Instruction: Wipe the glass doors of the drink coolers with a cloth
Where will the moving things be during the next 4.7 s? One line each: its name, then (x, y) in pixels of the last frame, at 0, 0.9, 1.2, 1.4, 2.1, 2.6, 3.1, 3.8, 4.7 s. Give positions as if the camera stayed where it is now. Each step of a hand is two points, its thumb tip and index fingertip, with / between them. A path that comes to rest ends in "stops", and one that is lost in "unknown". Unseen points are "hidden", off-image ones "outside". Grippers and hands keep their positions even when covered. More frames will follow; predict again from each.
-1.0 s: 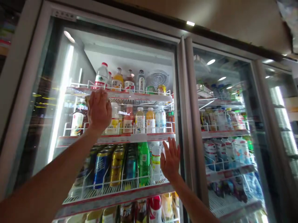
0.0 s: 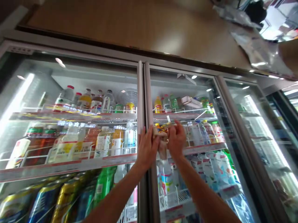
crumpled beige cleaning cloth: (162, 139) (194, 160) (197, 166) (195, 164) (194, 123) (194, 111) (179, 113) (222, 114) (178, 124)
left hand: (158, 139)/(157, 128) (192, 153)/(188, 147) (194, 162)/(194, 161) (193, 160)/(193, 157) (171, 133)/(166, 123) (171, 134)/(166, 124) (172, 133)/(165, 124) (171, 133)/(165, 123) (171, 135)/(166, 126)
right hand: (168, 127)/(170, 120) (199, 147)/(195, 151) (204, 154)/(202, 156) (201, 167)/(197, 157) (193, 124)/(191, 117) (196, 116)/(193, 109) (182, 118)/(178, 110) (217, 117)/(217, 111) (181, 131)/(176, 123)

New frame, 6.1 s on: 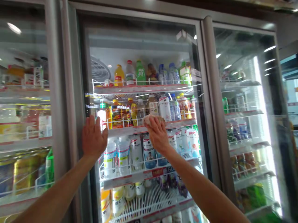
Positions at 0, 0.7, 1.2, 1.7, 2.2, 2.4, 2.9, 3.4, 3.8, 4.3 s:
crumpled beige cleaning cloth: (151, 120) (184, 117) (168, 118) (160, 125) (166, 130) (131, 151) (139, 148) (162, 138) (168, 139) (175, 133)
left hand: (107, 129)/(99, 118) (107, 131)/(99, 119) (106, 132)/(99, 119) (105, 132)/(100, 120) (107, 132)/(99, 120) (106, 132)/(100, 120) (108, 136)/(102, 123) unknown
right hand: (157, 129)/(151, 120) (174, 126)/(173, 116) (159, 129)/(159, 118) (150, 138)/(149, 126) (158, 142)/(157, 131) (135, 160)/(128, 152) (144, 157)/(138, 147) (158, 150)/(153, 141) (165, 151)/(161, 141) (170, 143)/(167, 133)

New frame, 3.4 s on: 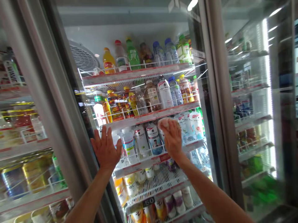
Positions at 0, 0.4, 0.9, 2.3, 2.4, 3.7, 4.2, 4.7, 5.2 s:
crumpled beige cleaning cloth: (165, 124) (172, 124) (179, 117) (190, 125) (177, 130) (202, 119) (180, 120) (134, 129) (125, 151)
right hand: (162, 137)/(157, 128) (170, 137)/(165, 127) (174, 128)/(171, 118) (185, 135)/(182, 124) (177, 140)/(173, 130) (197, 127)/(198, 117) (174, 133)/(172, 122) (138, 143)/(128, 137) (130, 162)/(118, 159)

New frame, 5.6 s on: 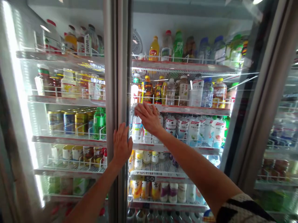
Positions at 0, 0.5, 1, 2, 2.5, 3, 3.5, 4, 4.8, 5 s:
crumpled beige cleaning cloth: (142, 110) (171, 118) (184, 120) (192, 133) (189, 120) (194, 110) (174, 109) (185, 101) (188, 94) (192, 84)
left hand: (130, 138)/(129, 126) (141, 138)/(142, 126) (156, 130)/(155, 120) (155, 128)/(155, 117) (153, 120)/(151, 108) (153, 119)/(150, 108) unknown
right hand: (142, 120)/(135, 112) (169, 133)/(163, 125) (182, 134)/(177, 125) (195, 137)/(189, 130) (190, 126)/(189, 117) (194, 119)/(193, 108) (179, 115)/(176, 105) (184, 107)/(182, 99) (185, 99)/(187, 88) (186, 93)/(189, 81)

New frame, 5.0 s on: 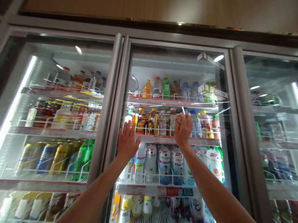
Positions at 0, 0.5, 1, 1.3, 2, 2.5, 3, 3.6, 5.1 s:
crumpled beige cleaning cloth: (180, 118) (194, 112) (196, 104) (190, 103) (159, 106) (149, 116) (140, 115) (155, 151) (204, 183)
left hand: (138, 137)/(135, 125) (141, 131)/(138, 120) (147, 116)/(143, 106) (147, 116)/(143, 105) (134, 126)/(132, 115) (134, 133)/(133, 120) (127, 138)/(124, 125) (137, 153)/(137, 140) (151, 174)/(152, 162)
right hand: (176, 126)/(177, 116) (189, 117)/(190, 108) (193, 109)/(192, 100) (189, 108)/(188, 101) (160, 111)/(157, 102) (150, 127)/(144, 118) (139, 126)/(133, 117) (157, 159)/(148, 151) (206, 186)/(204, 175)

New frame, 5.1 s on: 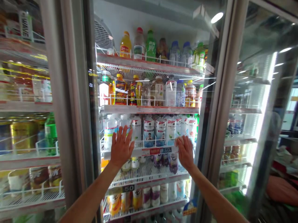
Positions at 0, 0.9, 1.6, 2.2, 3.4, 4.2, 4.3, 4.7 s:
crumpled beige cleaning cloth: (180, 142) (147, 150) (145, 136) (130, 157) (135, 125) (158, 118) (159, 119) (168, 115)
left hand: (133, 141)/(133, 130) (122, 151)/(122, 140) (122, 152)/(122, 140) (111, 154)/(109, 141) (110, 151)/(109, 138) (129, 132)/(127, 120) (129, 132)/(127, 120) unknown
right hand: (181, 144)/(180, 136) (150, 152)/(143, 145) (145, 146)/(138, 139) (131, 159)/(121, 156) (135, 138)/(126, 131) (158, 130)/(152, 122) (158, 130)/(153, 122) (164, 125)/(162, 116)

